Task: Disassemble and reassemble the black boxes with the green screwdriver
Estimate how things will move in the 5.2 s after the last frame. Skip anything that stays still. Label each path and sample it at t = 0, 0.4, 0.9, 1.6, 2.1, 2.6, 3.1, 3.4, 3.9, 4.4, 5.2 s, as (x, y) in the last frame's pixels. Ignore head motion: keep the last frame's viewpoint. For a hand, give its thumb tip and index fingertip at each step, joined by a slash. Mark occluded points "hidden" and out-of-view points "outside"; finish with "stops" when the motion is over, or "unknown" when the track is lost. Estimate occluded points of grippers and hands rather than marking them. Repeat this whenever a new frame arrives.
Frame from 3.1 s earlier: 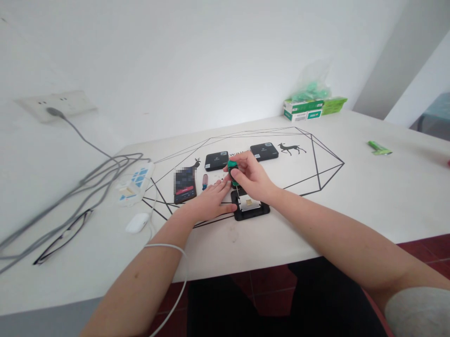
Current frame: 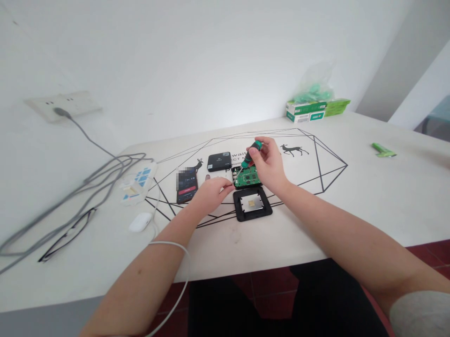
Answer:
green and black screwdriver: (247, 160) (245, 162) (237, 182) (236, 185) (237, 186) (238, 188) (239, 187) (242, 185) (241, 183) (245, 185) (239, 185)
left hand: (233, 187)/(231, 191) (243, 198)/(237, 200) (242, 209)/(244, 211) (244, 209)/(247, 211) (243, 210)/(246, 213) (243, 211)/(246, 212) (238, 208)/(246, 186) (247, 226)/(247, 184) stops
right hand: (250, 149)/(254, 140) (244, 159)/(244, 143) (233, 178)/(224, 166) (230, 190)/(221, 179) (238, 172)/(225, 172) (232, 181)/(232, 176) (237, 176)/(236, 171) (236, 178)/(244, 167) (237, 168)/(242, 166) (232, 179)/(243, 168) (236, 169)/(233, 170)

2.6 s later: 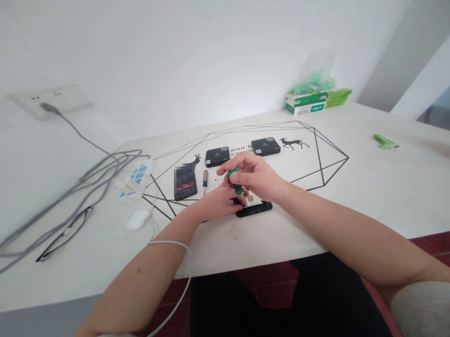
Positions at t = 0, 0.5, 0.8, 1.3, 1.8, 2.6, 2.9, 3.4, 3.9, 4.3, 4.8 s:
green and black screwdriver: (236, 184) (238, 183) (240, 181) (239, 178) (243, 180) (237, 181) (234, 182) (242, 170) (243, 164) (246, 160) (256, 152)
left hand: (242, 207)/(246, 208) (237, 204)/(245, 181) (246, 222)/(246, 179) (247, 220)/(242, 179) (245, 220)/(244, 182) (245, 223)/(244, 180) (243, 223)/(244, 181) (244, 209)/(243, 199) (245, 202)/(244, 203) (245, 199)/(243, 201) (244, 190)/(241, 189)
right hand: (230, 177)/(229, 171) (235, 172)/(234, 166) (234, 174)/(242, 162) (235, 163)/(240, 161) (229, 174)/(241, 163) (234, 164)/(230, 165) (233, 167)/(231, 166) (244, 150)/(243, 149) (248, 145)/(247, 144) (253, 141)/(250, 141) (266, 132)/(267, 130)

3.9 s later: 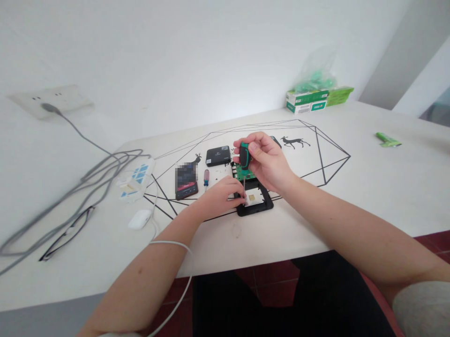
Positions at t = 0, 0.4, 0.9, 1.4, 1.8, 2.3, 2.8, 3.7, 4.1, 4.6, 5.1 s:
green and black screwdriver: (244, 162) (247, 159) (257, 151) (233, 179) (238, 178) (238, 181) (237, 180) (237, 181) (239, 178) (239, 182) (236, 181)
left hand: (246, 200)/(245, 202) (246, 197)/(244, 200) (244, 189)/(242, 188) (242, 205)/(245, 206) (243, 206)/(245, 206) (244, 207)/(246, 207) (241, 206)/(247, 180) (242, 206)/(250, 190) (243, 206)/(249, 207) (241, 205)/(245, 206) (242, 205)/(245, 205)
right hand: (249, 143)/(248, 143) (254, 139)/(251, 139) (267, 129)/(268, 128) (234, 179)/(224, 168) (231, 182)/(231, 168) (236, 167)/(235, 165) (234, 169)/(232, 164) (232, 174)/(227, 168) (230, 178)/(230, 170) (243, 173)/(229, 171) (235, 171)/(227, 170)

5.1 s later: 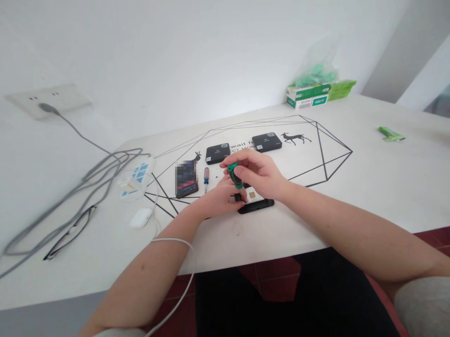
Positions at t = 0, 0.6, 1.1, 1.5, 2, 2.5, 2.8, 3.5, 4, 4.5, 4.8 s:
left hand: (242, 203)/(245, 202) (242, 203)/(248, 181) (245, 203)/(244, 176) stops
right hand: (235, 168)/(226, 167) (234, 167)/(229, 165) (238, 158)/(231, 159) (230, 168)/(234, 158) (235, 160)/(235, 156) (232, 162)/(233, 159) (238, 156)/(234, 156) (230, 171)/(229, 162) (232, 166)/(238, 160) (238, 166)/(236, 166) (234, 172)/(235, 165)

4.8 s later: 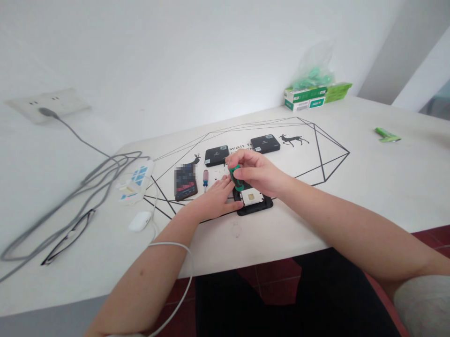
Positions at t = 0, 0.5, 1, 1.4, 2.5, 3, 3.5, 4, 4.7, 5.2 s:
green and black screwdriver: (238, 181) (238, 180) (236, 179) (239, 179) (236, 180) (234, 159) (230, 168) (232, 166) (248, 149) (251, 149)
left hand: (244, 204)/(241, 179) (244, 203)/(242, 180) (243, 204)/(243, 180) (244, 204)/(242, 180) (243, 203)/(241, 181) (244, 204)/(240, 177) (243, 204)/(239, 176) (242, 204)/(238, 177) (223, 175)/(218, 168) (222, 178)/(223, 177)
right hand: (232, 175)/(233, 167) (236, 162)/(233, 165) (234, 168)/(234, 165) (231, 179)/(240, 166) (227, 178)/(229, 167) (238, 160)/(231, 146) (234, 171)/(229, 161) (236, 167)/(235, 158) (253, 142)/(259, 135) (254, 145)/(257, 134)

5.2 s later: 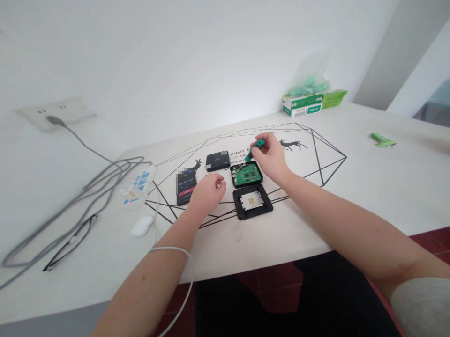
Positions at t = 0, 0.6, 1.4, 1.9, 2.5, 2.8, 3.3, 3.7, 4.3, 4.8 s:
green and black screwdriver: (251, 154) (250, 157) (249, 155) (247, 158) (246, 159) (241, 164) (249, 164) (252, 169) (251, 171) (248, 173)
left hand: (223, 183)/(224, 182) (225, 184)/(226, 183) (227, 183)/(229, 184) (227, 184)/(229, 185) (227, 185)/(229, 186) (230, 188)/(230, 192) (242, 200)/(243, 177) (246, 214)/(243, 181) stops
right hand: (254, 150)/(256, 140) (252, 152)/(254, 141) (250, 149)/(254, 137) (249, 152)/(252, 140) (247, 155)/(248, 142) (243, 169)/(229, 154) (244, 168)/(240, 151) (248, 172)/(241, 157) (247, 175)/(238, 159) (246, 163)/(241, 161)

